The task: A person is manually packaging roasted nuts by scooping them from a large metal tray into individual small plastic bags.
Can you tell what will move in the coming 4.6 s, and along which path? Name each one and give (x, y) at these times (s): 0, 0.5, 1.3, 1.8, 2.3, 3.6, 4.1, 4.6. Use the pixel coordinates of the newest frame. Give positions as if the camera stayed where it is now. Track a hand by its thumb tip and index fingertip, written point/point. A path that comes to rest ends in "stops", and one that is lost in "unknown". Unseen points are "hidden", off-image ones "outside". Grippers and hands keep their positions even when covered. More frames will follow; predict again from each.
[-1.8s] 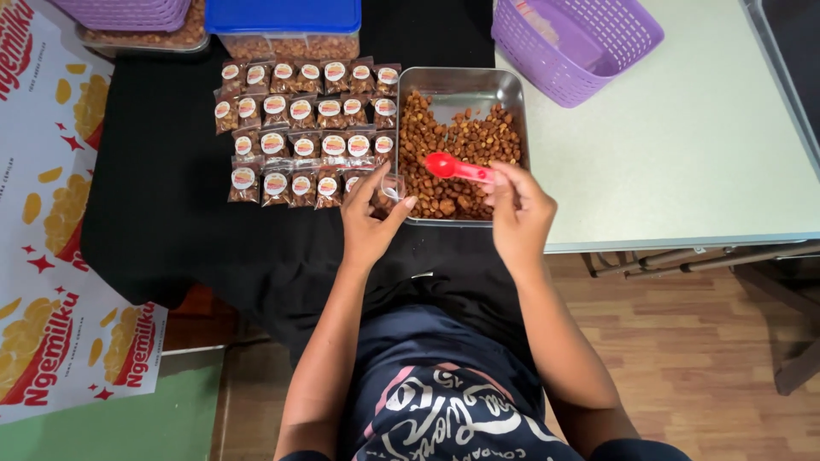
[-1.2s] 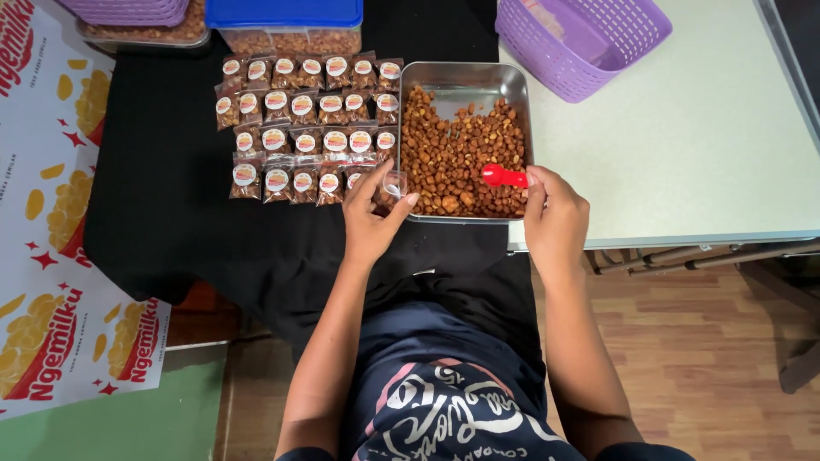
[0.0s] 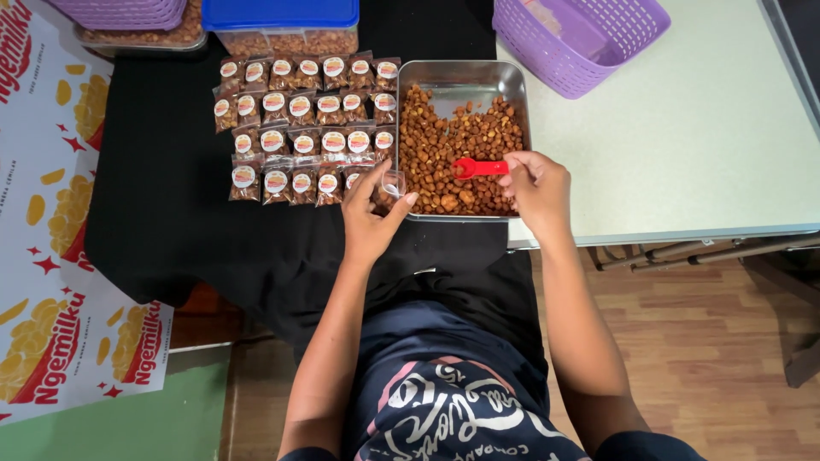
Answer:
red plastic measuring spoon: (487, 168) (485, 166) (428, 173) (424, 179) (426, 179) (481, 169) stops
right hand: (513, 163)/(504, 159) (518, 162)/(509, 157) (464, 173)/(456, 162) (453, 188)/(439, 174) (453, 189)/(440, 179) (500, 170)/(492, 164) (504, 167)/(498, 161) (503, 164)/(493, 156)

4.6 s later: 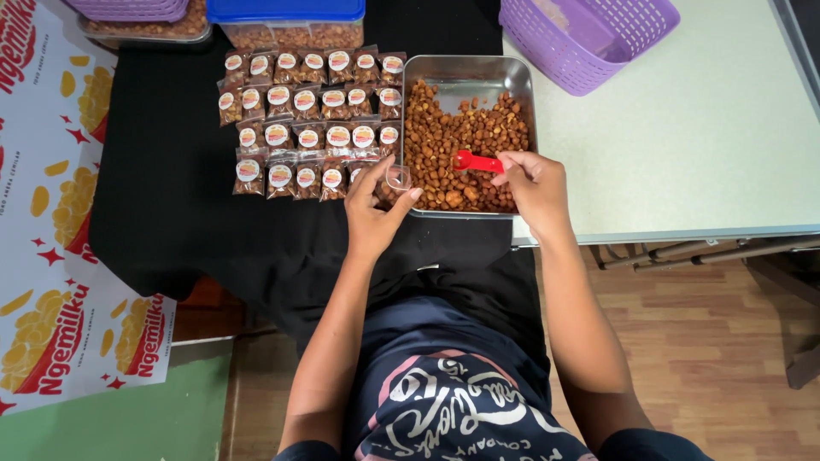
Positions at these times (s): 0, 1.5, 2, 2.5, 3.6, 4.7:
red plastic measuring spoon: (484, 163) (468, 162) (434, 176) (423, 179) (497, 165) (484, 163)
right hand: (508, 162)/(499, 153) (505, 163)/(495, 156) (467, 186)/(454, 172) (455, 193)/(438, 181) (517, 173)/(509, 163) (505, 162)/(494, 158)

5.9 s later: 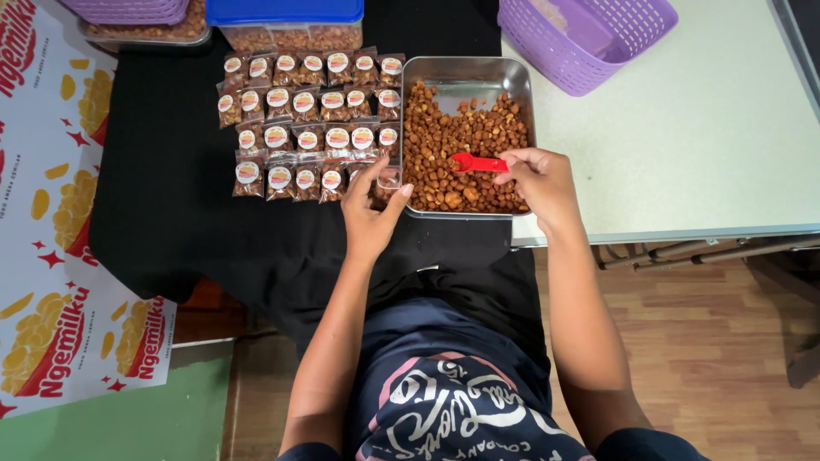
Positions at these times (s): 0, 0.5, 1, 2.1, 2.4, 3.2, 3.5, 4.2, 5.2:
red plastic measuring spoon: (484, 164) (479, 164) (477, 164) (427, 174) (422, 174) (464, 155) (477, 156) (488, 162) (487, 164)
left hand: (409, 189)/(388, 161) (411, 190)/(390, 161) (410, 189)/(389, 160) (412, 190)/(386, 159) (413, 190)/(387, 159) (386, 180)/(374, 156) (349, 179)/(366, 154) (393, 183)/(375, 158) (391, 189)/(378, 159)
right hand: (508, 162)/(500, 156) (503, 164)/(493, 156) (506, 162)/(498, 154) (459, 179)/(447, 168) (454, 185)/(440, 173) (498, 168)/(484, 155) (507, 165)/(496, 155) stops

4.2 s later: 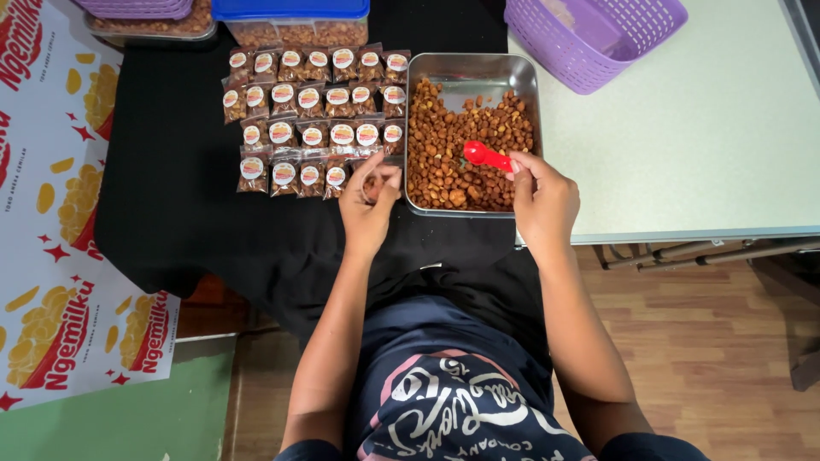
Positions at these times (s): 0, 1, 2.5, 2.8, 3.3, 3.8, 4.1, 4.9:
red plastic measuring spoon: (493, 159) (493, 161) (481, 159) (476, 159) (443, 162) (430, 169) (437, 165) (463, 164)
small clear zip bag of nuts: (377, 186) (378, 186) (385, 175) (391, 176) stops
left hand: (397, 180)/(380, 154) (396, 185)/(383, 155) (396, 181)/(381, 148) (403, 184)/(384, 150) (420, 193)/(393, 153) stops
right hand: (518, 165)/(508, 156) (515, 167)/(505, 158) (510, 155)/(500, 148) (511, 156)/(501, 149) (477, 163)/(467, 153) (462, 177)/(450, 166) (470, 177)/(457, 167) (490, 172)/(479, 162)

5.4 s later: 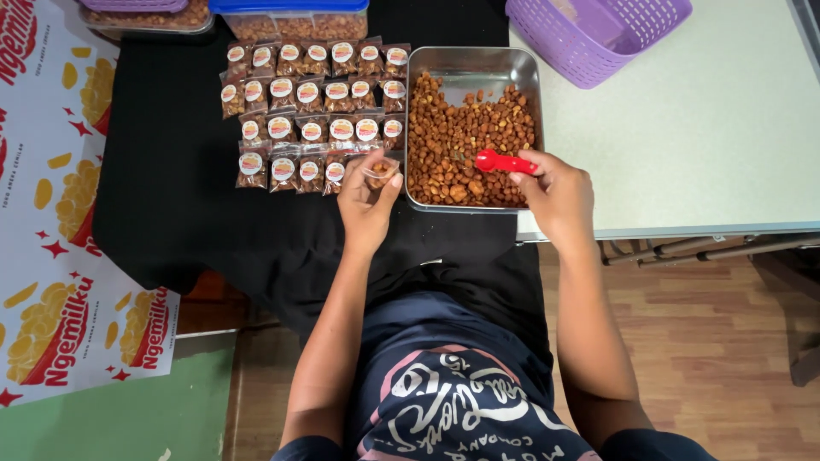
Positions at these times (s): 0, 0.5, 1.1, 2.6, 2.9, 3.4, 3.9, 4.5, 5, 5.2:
red plastic measuring spoon: (510, 163) (512, 160) (516, 160) (487, 167) stops
small clear zip bag of nuts: (379, 173) (385, 181) (387, 183) (447, 169) (447, 170) (450, 174) (458, 173) (468, 174) stops
left hand: (401, 177)/(381, 151) (410, 188)/(391, 166) (406, 185)/(390, 159) (473, 169)/(467, 160) (471, 172)/(467, 159) (471, 177)/(470, 153) (466, 175)/(470, 157) stops
right hand: (517, 175)/(519, 156) (542, 163)/(546, 164) (538, 167)/(536, 162) (465, 162)/(468, 149) (468, 168)/(465, 156) (471, 169)/(464, 160) (473, 167)/(474, 166) stops

